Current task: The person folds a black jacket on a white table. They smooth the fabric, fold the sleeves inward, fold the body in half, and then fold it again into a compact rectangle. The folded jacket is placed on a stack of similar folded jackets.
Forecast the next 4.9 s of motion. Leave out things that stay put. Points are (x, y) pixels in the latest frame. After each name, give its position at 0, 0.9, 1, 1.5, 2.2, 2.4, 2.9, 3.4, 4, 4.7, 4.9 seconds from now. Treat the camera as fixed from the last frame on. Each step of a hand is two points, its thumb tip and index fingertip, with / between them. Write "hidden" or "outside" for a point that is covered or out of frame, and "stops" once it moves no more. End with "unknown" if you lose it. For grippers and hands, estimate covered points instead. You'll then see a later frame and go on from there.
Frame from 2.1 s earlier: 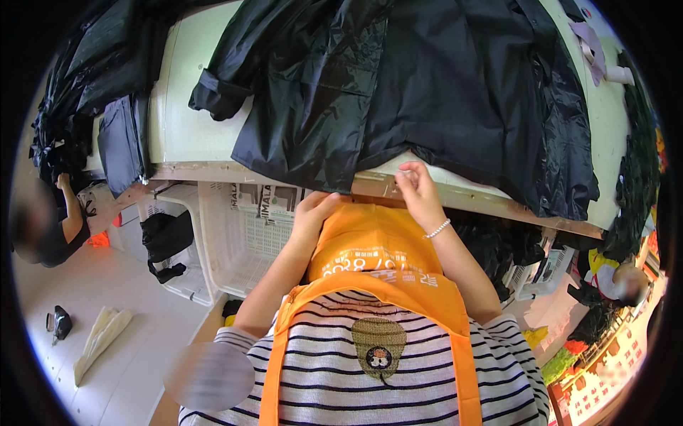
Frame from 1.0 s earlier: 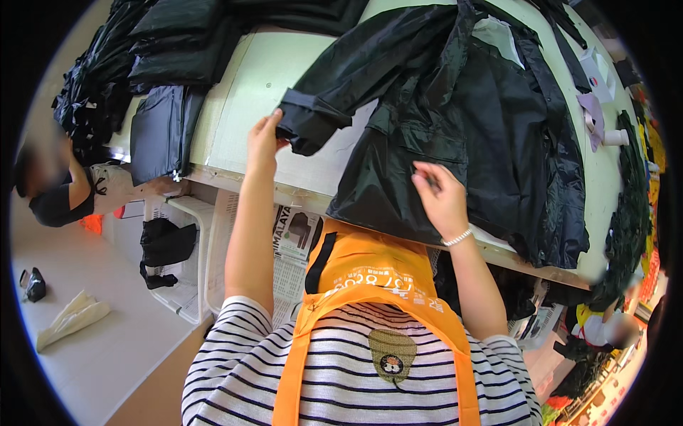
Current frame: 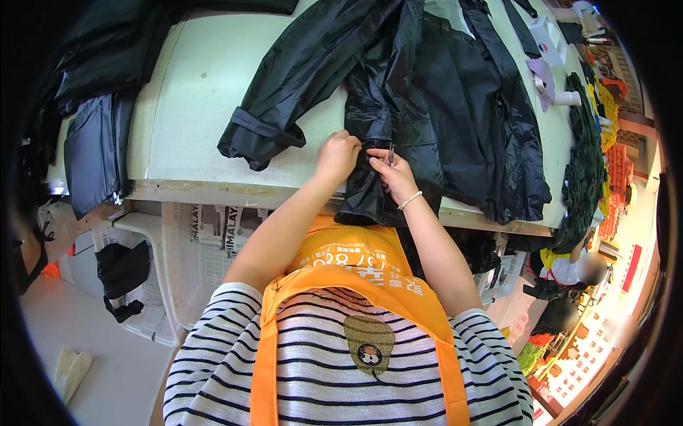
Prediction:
black jacket: (432, 106) (421, 98) (419, 93) (418, 105) (429, 104) (442, 98) (449, 91) (453, 88) (452, 97) (459, 89) (462, 93)
small thread snips: (391, 157) hidden hidden hidden (443, 113) (384, 113) (432, 102) (441, 116) (440, 108) (436, 114) (466, 119)
left hand: (357, 146)/(357, 140) (341, 115)/(341, 109) (342, 115)/(342, 110) (287, 279)/(285, 280) (349, 140)/(338, 139) (367, 142)/(356, 138) (376, 113)/(380, 117) (402, 119)/(393, 112) (400, 114)/(393, 111) (413, 117)/(406, 112) (407, 110)/(401, 105)
right hand: (371, 160)/(369, 154) (353, 120)/(360, 116) (354, 120)/(360, 116) (274, 135)/(284, 122) (419, 113)/(411, 91) (383, 119)/(385, 107) (408, 114)/(405, 108) (411, 113)/(416, 108) (432, 119)/(441, 106) (434, 120)/(441, 113) (444, 130)/(438, 95)

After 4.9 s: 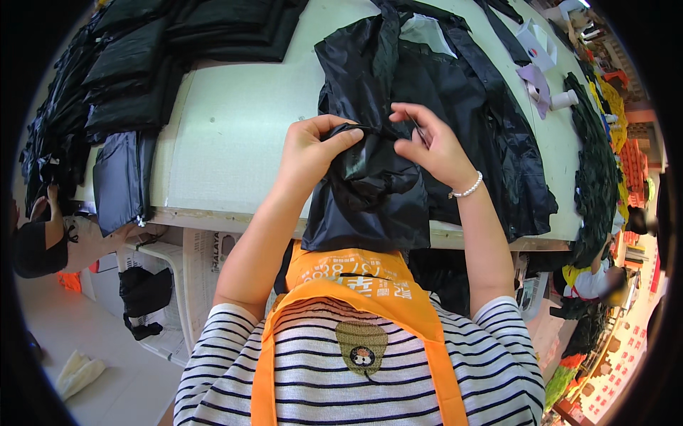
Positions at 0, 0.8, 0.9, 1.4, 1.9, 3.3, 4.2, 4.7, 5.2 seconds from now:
black jacket: (435, 112) (426, 123) (430, 126) (421, 129) (421, 125) (443, 145) (517, 177) stops
small thread snips: (419, 133) hidden hidden hidden hidden (470, 207) (522, 213) (541, 216) (548, 210)
left hand: (359, 135)/(356, 131) (263, 115)/(259, 111) (309, 135)/(296, 140) (278, 159)/(269, 150) (315, 177)/(308, 165) (303, 228)/(303, 209) (532, 215)/(532, 207) (531, 209)/(531, 203) (538, 209)/(540, 202)
right hand: (394, 147)/(393, 117) (294, 213)/(318, 201) (350, 137)/(365, 136) (412, 181)/(418, 161) (408, 198)/(408, 172) (468, 215)/(474, 199) (535, 225)/(531, 223) (539, 210)/(538, 212) (543, 206)/(540, 211)

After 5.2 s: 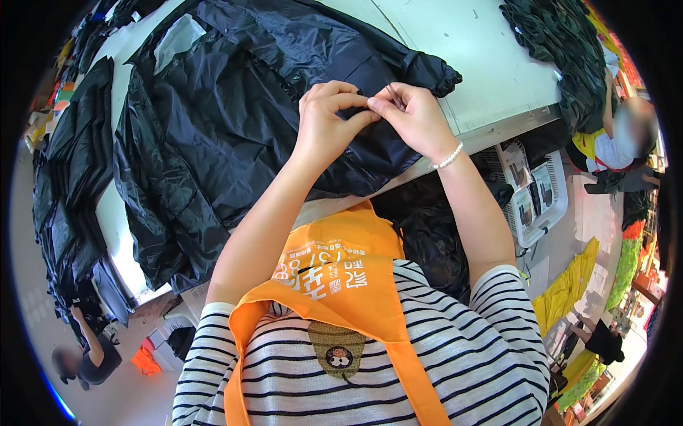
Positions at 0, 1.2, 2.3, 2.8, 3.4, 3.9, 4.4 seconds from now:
small thread snips: (395, 97) (373, 101) (378, 90) (379, 75) (372, 73) (405, 96) (418, 104)
left hand: (368, 112)/(364, 99) (345, 74)/(336, 74) (348, 65)/(341, 62) (366, 55)/(359, 59) (363, 58)/(359, 61) (349, 61)/(345, 66) (360, 67)/(360, 72)
right hand: (370, 102)/(381, 109) (374, 110)/(381, 102) (378, 97)/(385, 93) (379, 83)/(385, 72) (376, 78)/(379, 71) (378, 95)/(388, 92) (388, 101)/(406, 82)

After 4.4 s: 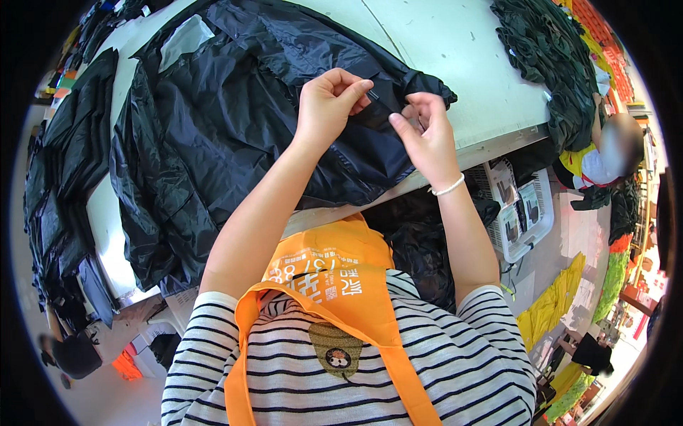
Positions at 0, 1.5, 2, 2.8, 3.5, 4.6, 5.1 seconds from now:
black jacket: (254, 122) (260, 130) (254, 136) (244, 142) (243, 131) (243, 127) (245, 125)
small thread snips: (418, 120) hidden hidden (405, 152) (401, 143) (373, 135) (371, 136)
left hand: (367, 82)/(366, 87) (231, 296)/(226, 300) (244, 283)/(238, 280) (320, 121)/(302, 144) (353, 145)/(351, 138) (361, 103)/(361, 99) (363, 103)/(357, 100)
right hand: (391, 116)/(408, 99) (412, 122)/(411, 125) (416, 144)/(413, 135) (375, 161)/(377, 158) (379, 151)/(370, 151) (372, 144)/(382, 133) (369, 142)/(376, 135)

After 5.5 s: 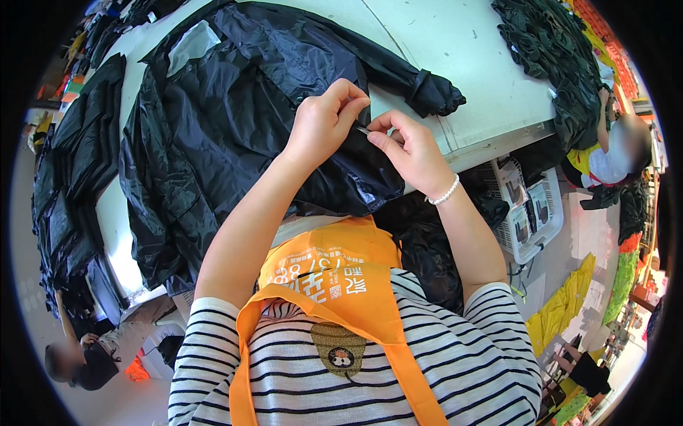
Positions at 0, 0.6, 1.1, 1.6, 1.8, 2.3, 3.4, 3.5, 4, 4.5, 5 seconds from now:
black jacket: (251, 122) (258, 125) (224, 142) stops
small thread snips: (370, 132) (465, 101) hidden hidden hidden (362, 95) (388, 119) (383, 113) (373, 118) (393, 114) (411, 136)
left hand: (362, 102)/(357, 99) (246, 306)/(239, 307) (276, 165)/(282, 155) (294, 165)/(292, 151) (337, 192)/(314, 142) (314, 125)/(324, 101) (344, 133)/(340, 122) (340, 131)/(335, 124) (349, 126)/(341, 120) (343, 120)/(340, 113) (359, 144)/(332, 110)
right hand: (369, 139)/(374, 132) (447, 95)/(452, 94) (309, 198)/(294, 190) (313, 125)/(319, 127) (349, 91)/(353, 92) (344, 101)/(350, 120) (359, 116)/(365, 115) (355, 112)/(361, 108) (365, 126)/(378, 112) (366, 136)/(377, 101) (386, 88)/(394, 93)

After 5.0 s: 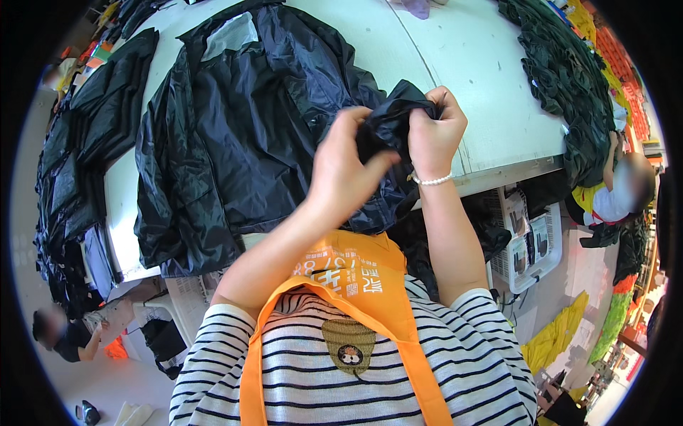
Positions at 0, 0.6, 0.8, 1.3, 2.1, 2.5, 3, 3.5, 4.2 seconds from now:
black jacket: (256, 128) (257, 127) (256, 128) (261, 127) (270, 126) (251, 136) (260, 148) (240, 139) (174, 182)
small thread snips: (443, 151) (456, 177) (460, 185) (461, 167) (430, 188) (432, 133) (462, 120) (482, 112) (482, 112)
left hand: (387, 153)/(367, 118) (354, 135)/(347, 131) (300, 125)/(290, 128) (371, 180)/(374, 165) (384, 177)/(384, 174) (379, 217)/(391, 169) (213, 267)/(221, 270) (189, 256)/(190, 239) (97, 252)/(104, 250)
right hand: (418, 106)/(426, 111) (435, 124)/(453, 131) (418, 184)/(448, 178) (452, 181)/(456, 159) (415, 197)/(424, 181) (413, 140)/(420, 131) (467, 79)/(473, 68) (387, 168)/(389, 167) (379, 87)/(383, 100)

